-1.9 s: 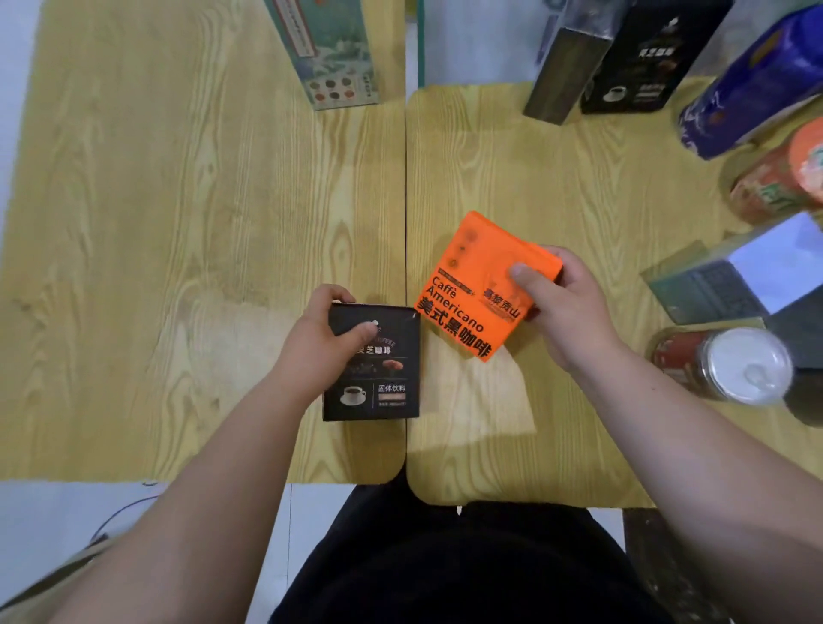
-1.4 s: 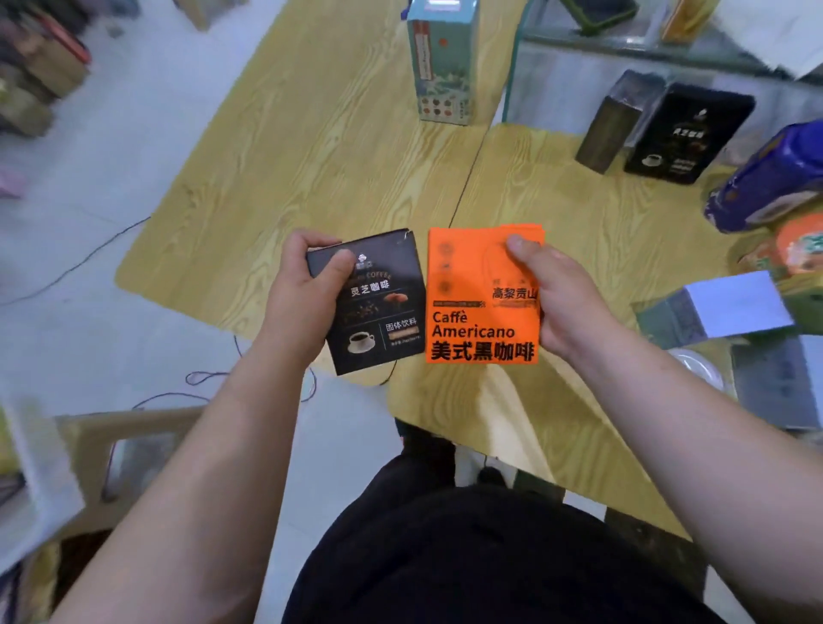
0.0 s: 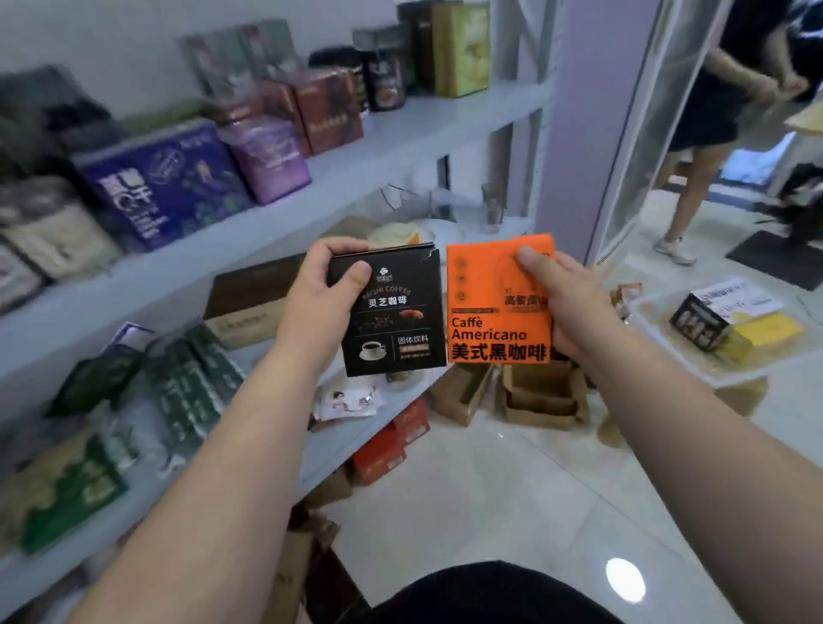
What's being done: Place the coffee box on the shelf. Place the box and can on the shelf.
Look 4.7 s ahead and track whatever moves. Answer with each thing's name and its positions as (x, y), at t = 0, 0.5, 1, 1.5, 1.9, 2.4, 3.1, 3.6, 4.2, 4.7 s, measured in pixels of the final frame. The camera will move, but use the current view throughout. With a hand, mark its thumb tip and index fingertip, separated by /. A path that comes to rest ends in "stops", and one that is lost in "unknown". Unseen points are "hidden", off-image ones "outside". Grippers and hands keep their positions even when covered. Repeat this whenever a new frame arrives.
black coffee box: (390, 310) (288, 234) (335, 98) (329, 104) (329, 114) (341, 102) (330, 100) hidden hidden hidden
orange Americano coffee box: (499, 301) (393, 222) (391, 113) (359, 121) (361, 121) (360, 119) (358, 116) (358, 116) hidden hidden
left hand: (365, 267)/(367, 246) (257, 199)/(250, 177) (296, 78)/(291, 53) (297, 97)/(297, 69) (320, 131)/(293, 76) (340, 119)/(309, 63) (424, 130)/(408, 80) (541, 190)/(548, 143) outside outside
right hand: (519, 252)/(514, 255) (388, 171)/(387, 175) (396, 60)/(397, 61) (379, 109)/(368, 82) (386, 108)/(371, 82) (380, 104)/(375, 72) (438, 133)/(440, 88) (562, 204)/(584, 161) outside unknown

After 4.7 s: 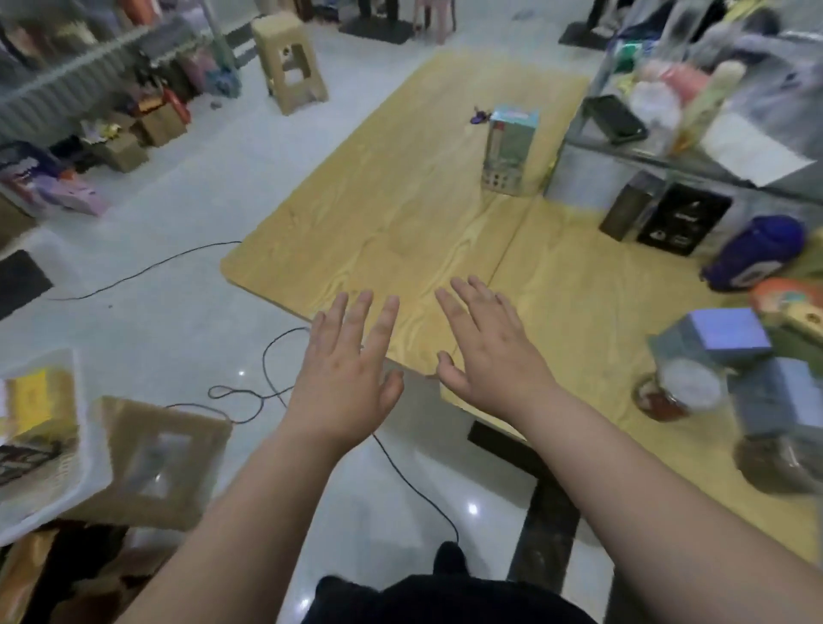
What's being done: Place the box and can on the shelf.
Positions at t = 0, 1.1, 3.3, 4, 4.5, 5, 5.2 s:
green vegetable powder box: (797, 329) (797, 329) (363, 447) outside hidden hidden hidden
small pale blue box: (778, 396) (778, 396) (420, 417) outside outside hidden hidden
left hand: (396, 369)/(386, 303) (649, 379)/(690, 340) (320, 389)/(334, 413) outside unknown
right hand: (444, 354)/(444, 297) (739, 444)/(782, 422) (443, 371)/(405, 394) outside unknown

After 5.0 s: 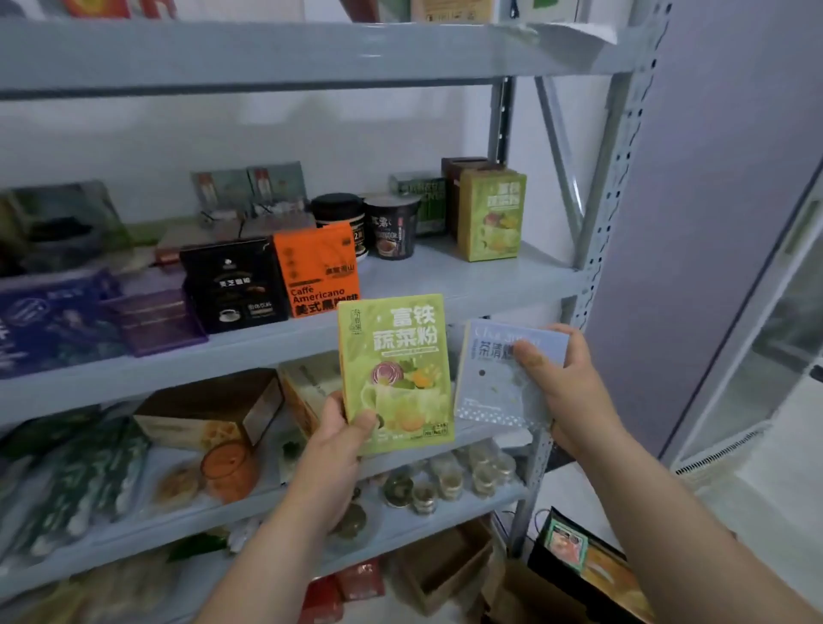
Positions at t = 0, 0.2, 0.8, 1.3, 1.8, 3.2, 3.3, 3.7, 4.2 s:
green vegetable powder box: (396, 373) (381, 339) (390, 314) (391, 308) (433, 278) (510, 216) stops
small pale blue box: (509, 373) (480, 325) (404, 248) (361, 243) stops
left hand: (378, 402)/(375, 386) (366, 373)/(362, 347) (367, 352)/(359, 323) (378, 347)/(365, 324) (411, 316)/(409, 292) (475, 305)/(451, 287) stops
right hand: (518, 343)/(535, 333) (481, 294)/(502, 280) (410, 254)/(406, 228) (373, 244)/(359, 215) (442, 291)/(436, 267) (505, 255)/(515, 206) (491, 255)/(498, 203) (464, 245)/(481, 176) (475, 248)/(488, 184)

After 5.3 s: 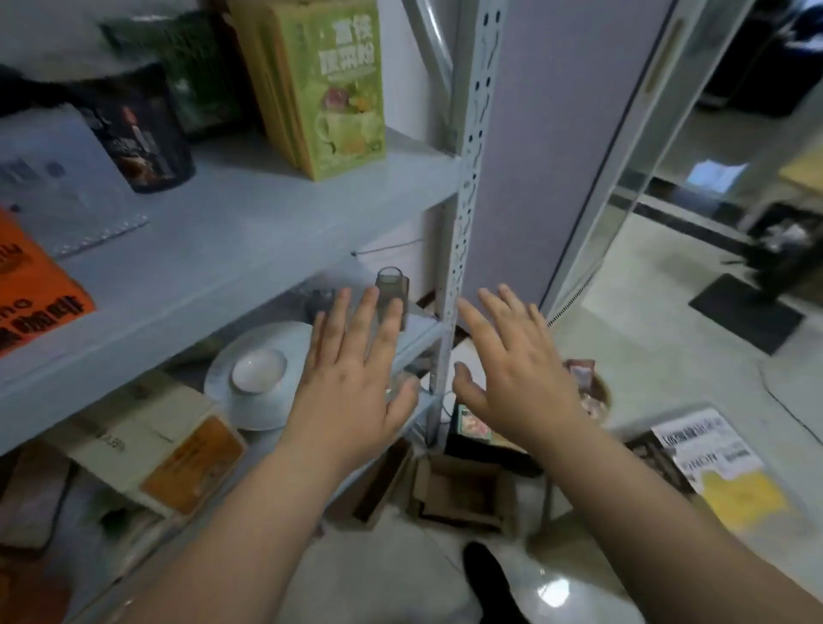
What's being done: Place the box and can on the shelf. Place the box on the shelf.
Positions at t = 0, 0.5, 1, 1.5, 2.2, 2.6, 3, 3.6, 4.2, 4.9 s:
left hand: (408, 376)/(389, 304) outside/(707, 563) unknown
right hand: (462, 363)/(469, 302) outside unknown

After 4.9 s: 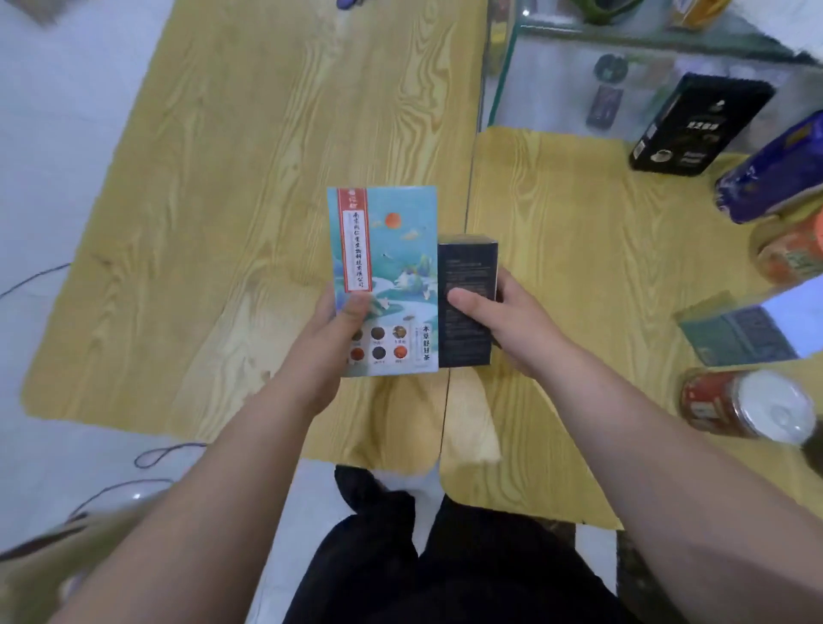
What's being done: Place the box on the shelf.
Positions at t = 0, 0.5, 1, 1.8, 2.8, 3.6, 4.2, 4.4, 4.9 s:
teal illustrated tea box: (385, 280) (97, 461) hidden hidden hidden hidden hidden hidden hidden
narrow dark glossy box: (467, 302) (212, 417) hidden hidden hidden hidden hidden hidden hidden
left hand: (368, 289)/(366, 279) (32, 557)/(68, 515) unknown
right hand: (444, 296)/(456, 270) (205, 414)/(175, 395) unknown

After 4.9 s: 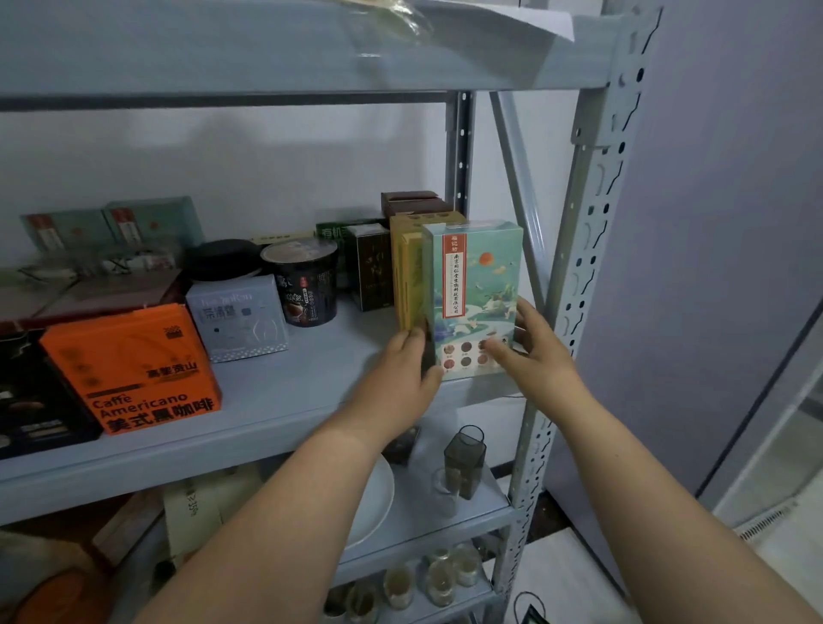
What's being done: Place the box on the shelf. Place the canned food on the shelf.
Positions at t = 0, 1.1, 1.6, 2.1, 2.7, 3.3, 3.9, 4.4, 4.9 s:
left hand: (442, 363)/(427, 328) (421, 374)/(404, 335) (397, 389)/(378, 337) (442, 591)/(455, 494) unknown
right hand: (483, 343)/(498, 292) (436, 350)/(518, 281) (445, 366)/(502, 298) outside/(532, 549) unknown

